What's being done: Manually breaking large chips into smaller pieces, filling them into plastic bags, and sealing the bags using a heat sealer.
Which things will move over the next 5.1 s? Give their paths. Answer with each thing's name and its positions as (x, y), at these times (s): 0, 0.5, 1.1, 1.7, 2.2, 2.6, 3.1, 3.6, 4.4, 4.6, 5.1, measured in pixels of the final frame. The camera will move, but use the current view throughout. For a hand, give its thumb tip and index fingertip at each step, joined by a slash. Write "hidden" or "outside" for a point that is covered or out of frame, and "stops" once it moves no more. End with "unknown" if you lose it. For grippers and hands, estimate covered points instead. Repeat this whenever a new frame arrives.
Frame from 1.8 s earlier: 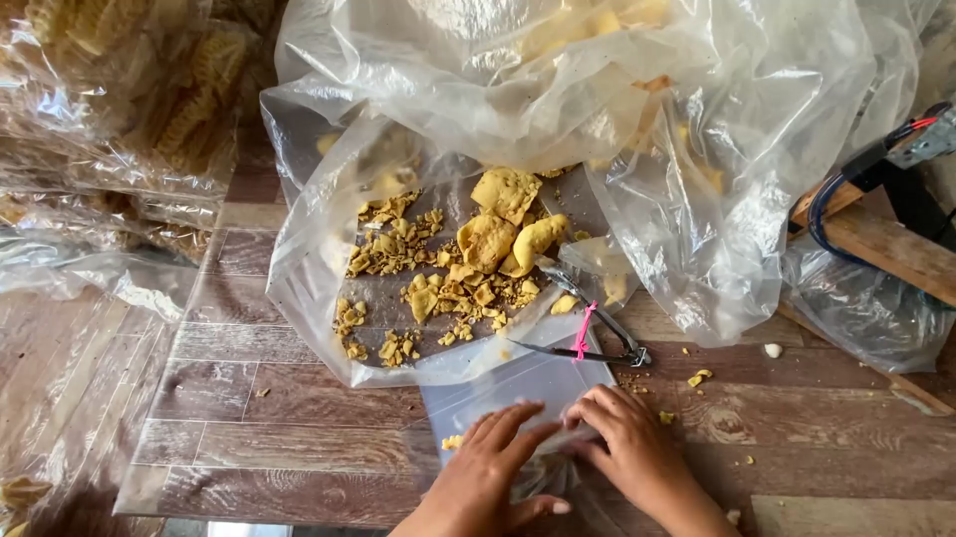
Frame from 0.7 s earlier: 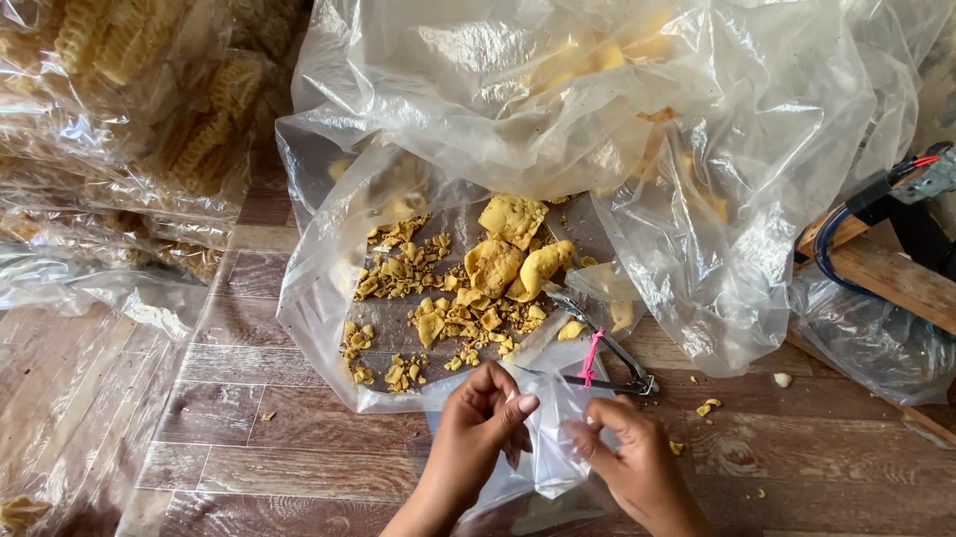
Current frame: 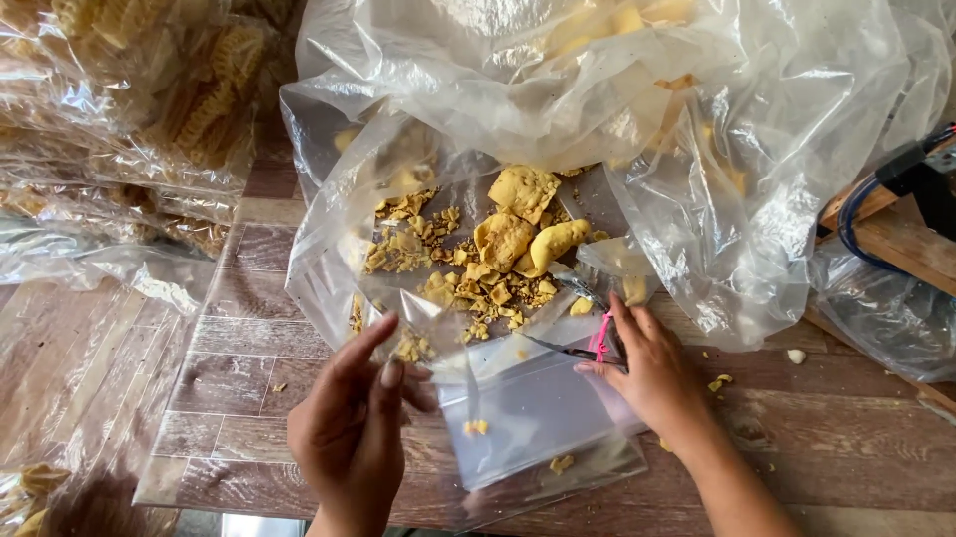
metal tongs with pink band: (595, 328) (601, 251) (537, 298) (568, 314) (583, 307) (547, 269) (565, 321) (575, 314) (527, 283) (533, 275) (553, 265)
small clear plastic bag: (426, 346) (466, 281) (449, 296) (427, 298) (454, 297) (453, 280) (447, 293) (453, 293) (473, 296) (474, 296) (477, 284)
curled yellow chip: (556, 243) (545, 245) (464, 289) (473, 314) (489, 310) (473, 297) (463, 295) (465, 294) (472, 293) (472, 293) (437, 282)
large oval yellow chip: (502, 239) (502, 239) (502, 239) (502, 239) (502, 239) (487, 239) (515, 297) (521, 304) (510, 306) (511, 301) (515, 285)
left hand: (396, 371)/(387, 323) (472, 271)/(477, 260) (437, 267)/(451, 259) (441, 282)/(447, 265) (477, 298)/(473, 267) (446, 283)/(448, 271) (441, 282)/(440, 259) (442, 282)/(444, 263) (456, 284)/(444, 246) (462, 289)/(456, 254) (446, 291)/(440, 252)
right hand: (582, 373)/(613, 290) (631, 277)/(611, 240) (546, 336)/(546, 277) (587, 336)/(567, 292) (585, 350)/(579, 283) (543, 300)/(554, 261) (578, 343)/(569, 305) (586, 348)/(573, 292) (533, 315)/(527, 286) (542, 317)/(537, 288) (558, 316)/(558, 289)

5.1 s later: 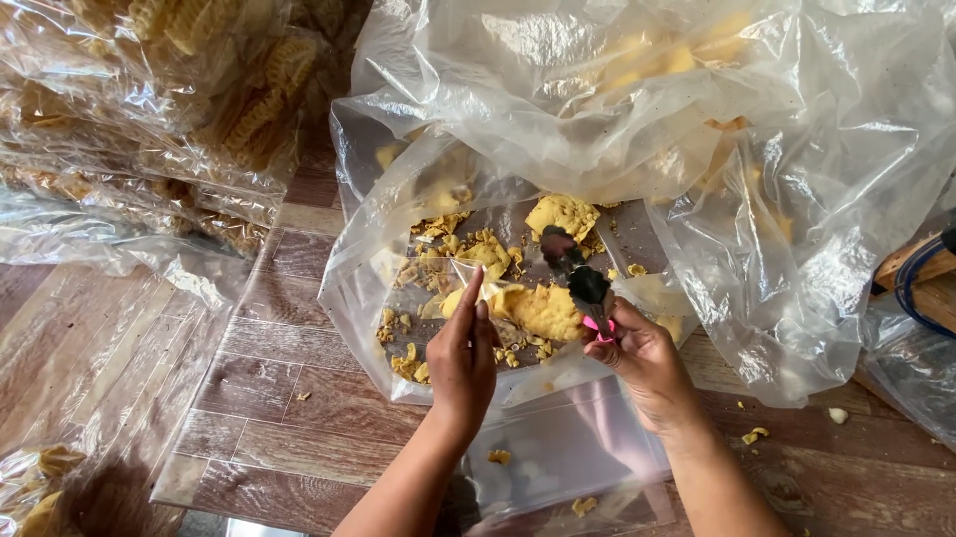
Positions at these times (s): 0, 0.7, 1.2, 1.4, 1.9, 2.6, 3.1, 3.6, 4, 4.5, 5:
metal tongs with pink band: (589, 298) (580, 310) (573, 311) (574, 309) (575, 309) (598, 293) (647, 338) (593, 340) (608, 353) (638, 317) (606, 317)
small clear plastic bag: (508, 309) (506, 313) (506, 313) (506, 313) (513, 316) (518, 314) (516, 314) (500, 310) (488, 289) (470, 286) (450, 308)
curled yellow chip: (469, 304) (473, 314) (470, 316) (466, 316) (485, 320) hidden hidden hidden hidden hidden hidden
large oval yellow chip: (544, 312) (546, 313) (535, 311) (536, 311) (545, 315) (560, 317) (556, 311) (517, 312) (522, 294) (483, 275) (442, 288)
left hand: (477, 313)/(474, 274) (547, 340)/(523, 291) (548, 332)/(528, 291) (531, 323)/(517, 296) (556, 339)/(535, 339) (520, 357)/(499, 274) (507, 357)/(498, 280) (515, 343)/(495, 267) (513, 325)/(482, 264) (462, 302)/(434, 266) (412, 308)/(404, 261)
right hand: (588, 349)/(589, 321) (581, 349)/(565, 324) (572, 349)/(551, 318) (576, 357)/(566, 326) (582, 334)/(566, 321) (591, 327)/(603, 294) (653, 381)/(662, 324) (600, 375)/(587, 332) (618, 397)/(593, 330) (647, 373)/(630, 295) (587, 363)/(611, 296)

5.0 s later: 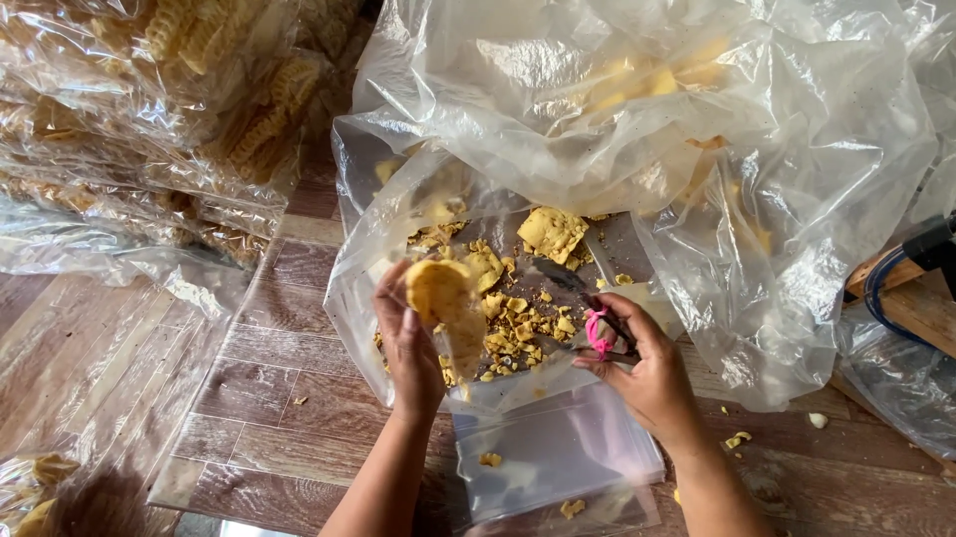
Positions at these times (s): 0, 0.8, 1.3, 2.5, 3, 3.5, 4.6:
metal tongs with pink band: (595, 321) (644, 293) (666, 295) (685, 282) (615, 319) (552, 297) (643, 312)
small clear plastic bag: (447, 310) (493, 292) (504, 298) (549, 322) (398, 278) (434, 262) (520, 301)
large oval yellow chip: (439, 291) (501, 285) (514, 295) (541, 319) (395, 275) (436, 273) hidden
small square yellow chip: (481, 270) (481, 270) (481, 270) (481, 270) (481, 270) (496, 264) (513, 305)
left hand: (411, 310)/(403, 267) (494, 318)/(449, 254) (496, 321)/(475, 265) (517, 351)/(528, 296) (443, 298)/(352, 264) (462, 309)/(391, 258) (504, 340)/(494, 278)
right hand: (577, 365)/(599, 301) (643, 338)/(630, 299) (662, 334)/(669, 282) (681, 316)/(673, 282) (591, 346)/(613, 299) (556, 314)/(554, 277) (659, 348)/(648, 286)

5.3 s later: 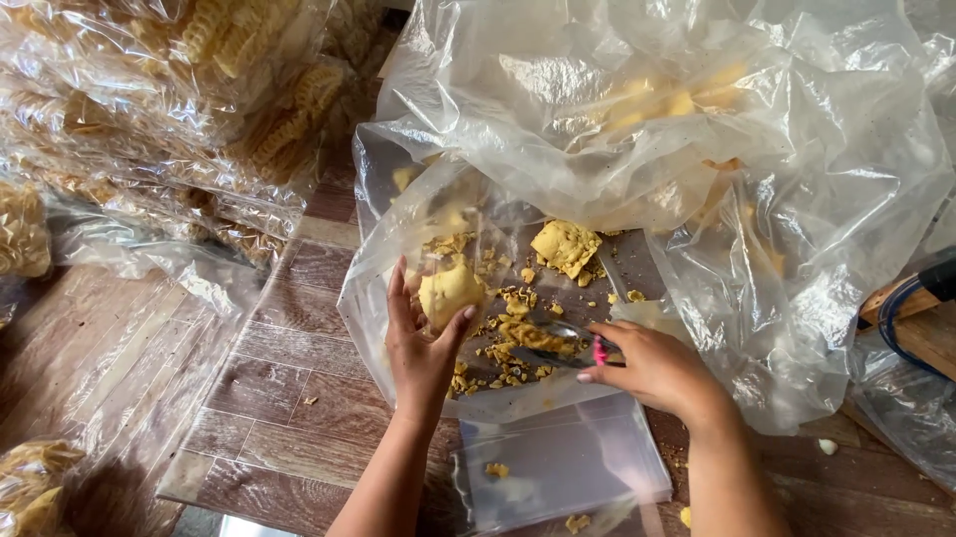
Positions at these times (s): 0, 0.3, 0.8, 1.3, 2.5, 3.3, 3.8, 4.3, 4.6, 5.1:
metal tongs with pink band: (586, 346) (568, 351) (589, 325) (609, 308) (633, 273) (583, 247) (621, 286) (598, 323) (602, 320) (633, 253)
small clear plastic bag: (453, 286) (433, 290) (464, 295) (465, 289) (501, 288) (502, 288) (462, 277) (458, 281) (482, 281) (495, 287)
small square yellow chip: (451, 291) (425, 284) (460, 287) (461, 283) (496, 295) (495, 290) (454, 276) (454, 278) (475, 284) (486, 291)
left hand: (478, 310)/(398, 257) (436, 291)/(400, 261) (462, 298)/(443, 264) (448, 300)/(445, 269) (485, 319)/(475, 271) (488, 316)/(476, 268) (437, 302)/(425, 265) (434, 303)/(430, 260) (456, 307)/(454, 260) (480, 313)/(466, 271)
right hand: (584, 371)/(595, 326) (555, 390)/(571, 330) (589, 346)/(589, 320) (605, 337)/(618, 300) (638, 309)/(642, 273) (578, 292)/(602, 221) (615, 323)/(637, 269) (592, 343)/(599, 305) (596, 341)/(604, 303) (635, 290)/(641, 253)

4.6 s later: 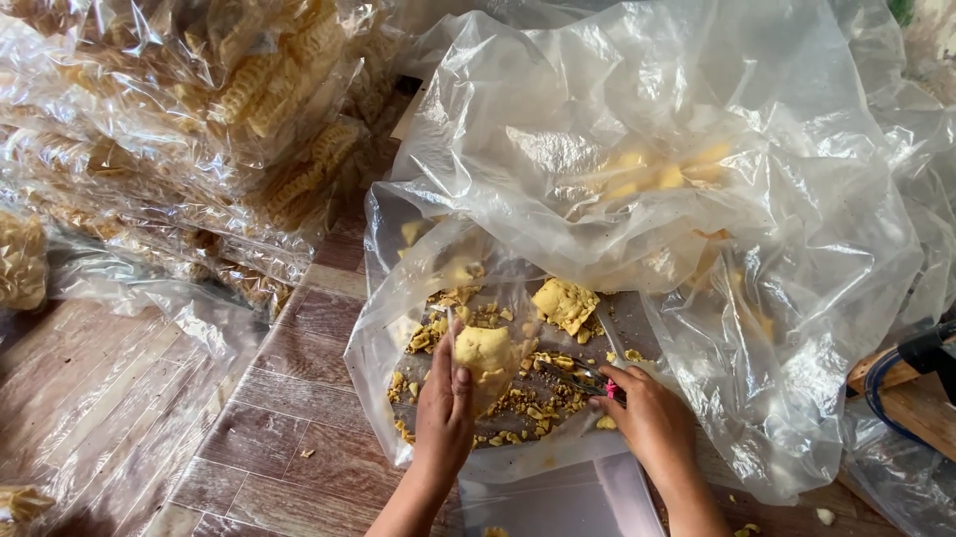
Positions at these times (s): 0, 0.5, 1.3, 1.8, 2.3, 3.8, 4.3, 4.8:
metal tongs with pink band: (600, 383) (632, 320) (569, 356) (513, 348) (560, 366) (602, 341) (627, 401) (672, 380)
small clear plastic bag: (487, 343) (499, 350) (414, 342) (397, 344) (444, 343) (512, 354) (474, 354) (478, 359)
small square yellow chip: (484, 349) (499, 356) (408, 341) (394, 340) (442, 343) (512, 355) (473, 349) (476, 352)
left hand: (463, 369)/(460, 321) (485, 375)/(470, 331) (387, 375)/(368, 329) (376, 388)/(344, 340) (426, 377)/(402, 325) (525, 395)/(480, 332) (476, 366)/(460, 336) (481, 370)/(461, 339)
right hand: (595, 405)/(602, 366) (635, 358)/(639, 320) (556, 387)/(576, 331) (531, 352)/(517, 333) (565, 378)/(559, 353) (598, 377)/(607, 314) (621, 426)/(639, 374) (668, 405)/(704, 361)

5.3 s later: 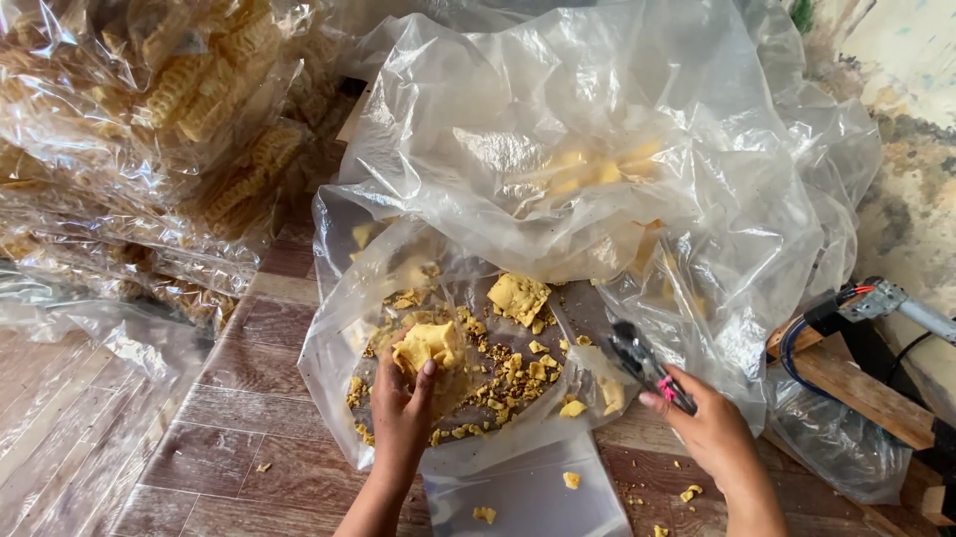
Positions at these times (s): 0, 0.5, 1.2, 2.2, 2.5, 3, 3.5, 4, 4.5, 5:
metal tongs with pink band: (654, 376) (593, 301) (567, 335) (534, 339) (537, 347) (596, 329) (562, 353) (597, 361) (590, 348) (588, 382)
small clear plastic bag: (429, 351) (437, 354) (437, 357) (447, 356) (458, 353) (487, 363) (448, 346) (487, 366) (501, 366) (437, 356)
small square yellow chip: (426, 348) (432, 350) (431, 350) (441, 352) (459, 356) (484, 368) (448, 346) hidden hidden hidden
left hand: (430, 364)/(414, 333) (434, 365)/(416, 331) (433, 361)/(408, 325) (446, 364)/(416, 325) (482, 389)/(432, 320) (501, 409)/(458, 332) (472, 382)/(415, 324) (500, 405)/(447, 343) (510, 409)/(457, 339) (462, 382)/(396, 332)
right hand: (647, 395)/(668, 362) (585, 308)/(622, 283) (548, 357)/(570, 316) (534, 361)/(542, 317) (538, 363)/(545, 326) (597, 369)/(598, 302) (574, 364)/(570, 343) (608, 389)/(599, 335) (592, 382)/(595, 308) (579, 405)/(599, 350)

